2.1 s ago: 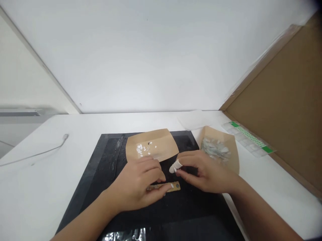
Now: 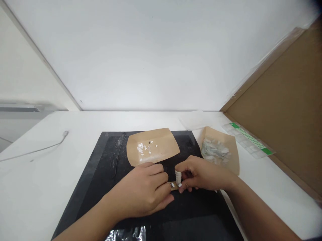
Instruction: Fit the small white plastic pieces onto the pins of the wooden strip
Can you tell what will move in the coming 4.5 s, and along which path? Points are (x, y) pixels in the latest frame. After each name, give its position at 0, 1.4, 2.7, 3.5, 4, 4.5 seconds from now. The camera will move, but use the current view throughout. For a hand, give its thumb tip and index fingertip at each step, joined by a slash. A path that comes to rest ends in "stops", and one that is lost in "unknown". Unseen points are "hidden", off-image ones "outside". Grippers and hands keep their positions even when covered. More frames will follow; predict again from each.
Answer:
left hand: (174, 196)/(166, 191) (170, 195)/(165, 189) (165, 191)/(159, 188) stops
right hand: (180, 190)/(187, 186) (183, 184)/(187, 183) (185, 182)/(190, 182) (185, 183)/(189, 182) (175, 196)/(178, 179) (173, 185)/(174, 183)

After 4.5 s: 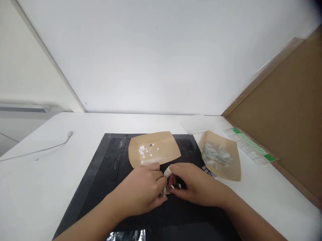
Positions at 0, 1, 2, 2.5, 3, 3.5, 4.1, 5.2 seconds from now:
small white plastic piece: (173, 187) (174, 178) (174, 176) (174, 174) (172, 173) (173, 172) (172, 172) (168, 176)
left hand: (165, 195)/(161, 192) (167, 178)/(171, 178) (172, 185)/(172, 186) (165, 174)/(169, 177) (168, 174)/(173, 173) (167, 173)/(173, 172) (169, 173)/(171, 174) (165, 179)/(164, 182)
right hand: (173, 189)/(174, 187) (172, 182)/(178, 166) (175, 194)/(178, 175) (172, 179)/(175, 180) (175, 175)/(180, 185) (175, 173)/(184, 184) (174, 173)/(186, 185) (172, 178)/(184, 186)

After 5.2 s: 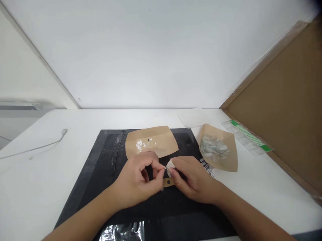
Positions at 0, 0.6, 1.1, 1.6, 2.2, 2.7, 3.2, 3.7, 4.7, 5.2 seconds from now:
left hand: (162, 173)/(161, 176) (158, 177)/(154, 181) (160, 176)/(155, 179) (164, 177)/(164, 173) (166, 171)/(165, 175) (165, 170)/(164, 174) (165, 171)/(163, 174) (165, 171)/(162, 174) (164, 169)/(164, 172) (153, 155)/(157, 155)
right hand: (169, 171)/(181, 178) (166, 174)/(178, 182) (167, 171)/(177, 181) (170, 168)/(176, 181) (170, 167)/(177, 180) (170, 168)/(179, 183) (169, 167)/(179, 182) (169, 164)/(180, 183) (169, 167)/(180, 186) (169, 170)/(179, 186)

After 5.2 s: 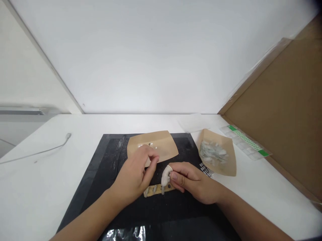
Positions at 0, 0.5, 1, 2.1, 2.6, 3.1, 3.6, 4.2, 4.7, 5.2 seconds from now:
small white plastic piece: (170, 175) (169, 160) (171, 167) (173, 178) (173, 183) (171, 178) (170, 184) (174, 187) (173, 187) (171, 186)
left hand: (155, 159)/(158, 159) (143, 145)/(146, 142) (153, 156)/(162, 152) (169, 182)/(176, 176) (171, 184)/(175, 184) (168, 179)/(174, 181) (164, 186)/(171, 186) (170, 190)/(176, 191) (169, 189)/(174, 191) (166, 189)/(171, 190)
right hand: (170, 172)/(179, 189) (169, 160)/(162, 160) (171, 161)/(168, 160) (169, 186)/(176, 177) (171, 192)/(173, 180) (176, 196)/(174, 176) (175, 199)/(175, 182) stops

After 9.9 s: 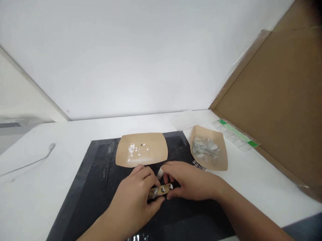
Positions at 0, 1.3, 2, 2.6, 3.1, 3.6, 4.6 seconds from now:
left hand: (157, 194)/(159, 189) (159, 204)/(156, 192) (148, 206)/(146, 196) (143, 220)/(145, 188) (142, 213)/(138, 198) (143, 217)/(139, 193) (120, 160)/(131, 164)
right hand: (169, 200)/(168, 185) (169, 203)/(167, 184) (169, 202)/(168, 184) (169, 203)/(167, 184) (168, 203)/(167, 184) (169, 203)/(167, 184) (180, 172)/(171, 170)

